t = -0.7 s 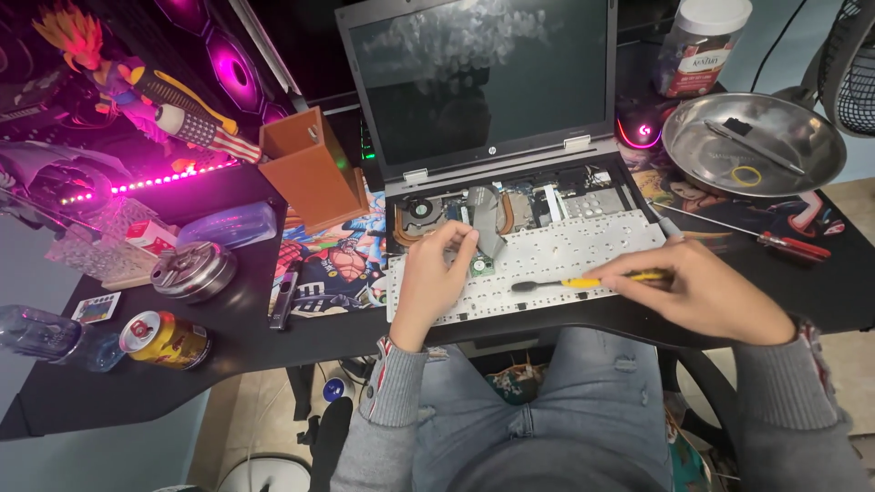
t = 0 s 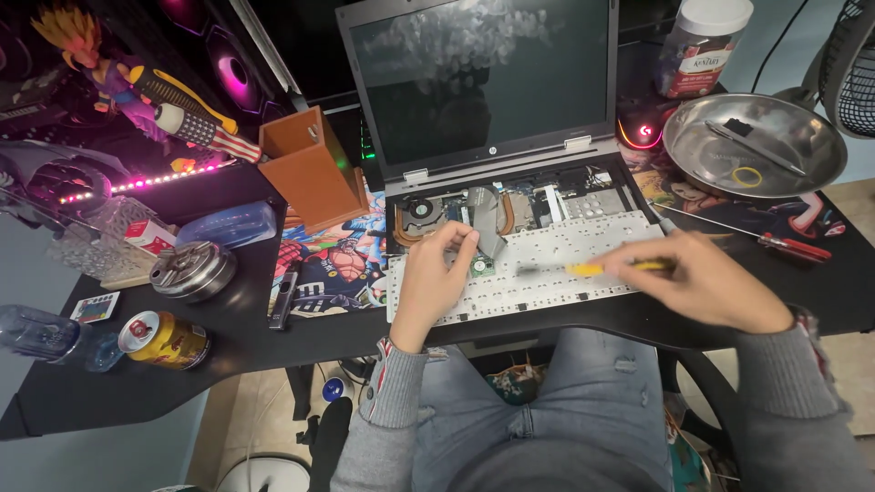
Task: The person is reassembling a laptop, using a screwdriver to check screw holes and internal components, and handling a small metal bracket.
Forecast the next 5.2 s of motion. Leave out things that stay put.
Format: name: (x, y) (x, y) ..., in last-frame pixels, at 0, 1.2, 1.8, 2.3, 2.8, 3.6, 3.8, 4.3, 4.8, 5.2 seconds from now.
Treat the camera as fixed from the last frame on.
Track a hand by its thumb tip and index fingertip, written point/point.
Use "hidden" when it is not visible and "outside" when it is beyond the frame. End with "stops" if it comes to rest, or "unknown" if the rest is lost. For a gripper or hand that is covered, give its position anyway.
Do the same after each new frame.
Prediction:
yellow toothbrush with dark bristles: (591, 269) (609, 245) (630, 265) (626, 275) (646, 268) (645, 253) (647, 280) (659, 253) (665, 236) (662, 279)
right hand: (615, 272)/(592, 269) (634, 249)/(618, 242) (654, 271)/(630, 263) (652, 285)/(626, 280) (675, 268)/(648, 261) (671, 260)/(648, 251) (677, 278)/(650, 272) (688, 267)/(663, 262) (685, 253)/(665, 239) (692, 279)/(660, 273)

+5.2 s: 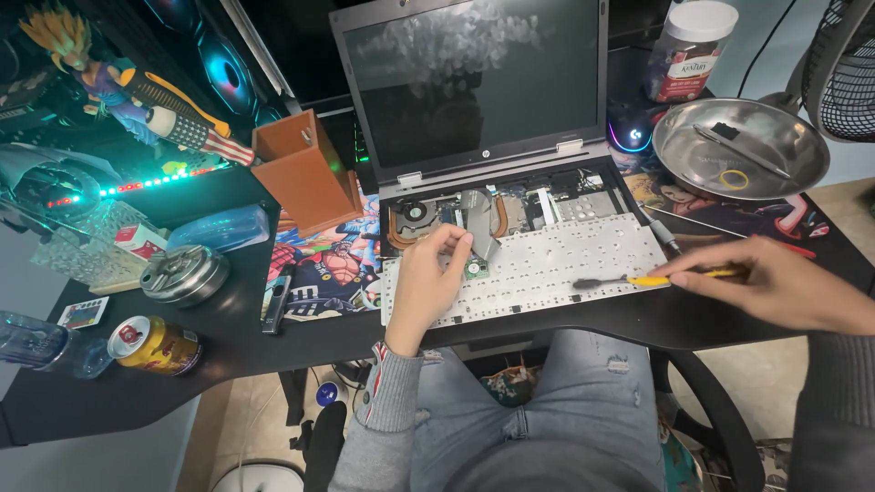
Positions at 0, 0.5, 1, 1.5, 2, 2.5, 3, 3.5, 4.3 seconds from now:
yellow toothbrush with dark bristles: (654, 280) (663, 261) (666, 243) (669, 276) (680, 247) (688, 236) (700, 243) (717, 277) (720, 214)
left hand: (469, 240)/(473, 252) (469, 240)/(473, 252) (470, 241)/(473, 253) (468, 240)/(472, 253) (469, 241)/(472, 253) (468, 241)/(472, 254) (468, 241)/(471, 253) (467, 241)/(472, 254) (513, 291)/(502, 249)
right hand: (682, 280)/(651, 275) (694, 266)/(669, 255) (691, 246)/(672, 236) (703, 283)/(670, 279) (709, 261)/(688, 252) (714, 250)/(693, 236) (727, 253)/(706, 243) (745, 278)/(719, 273) (739, 236)/(726, 213)

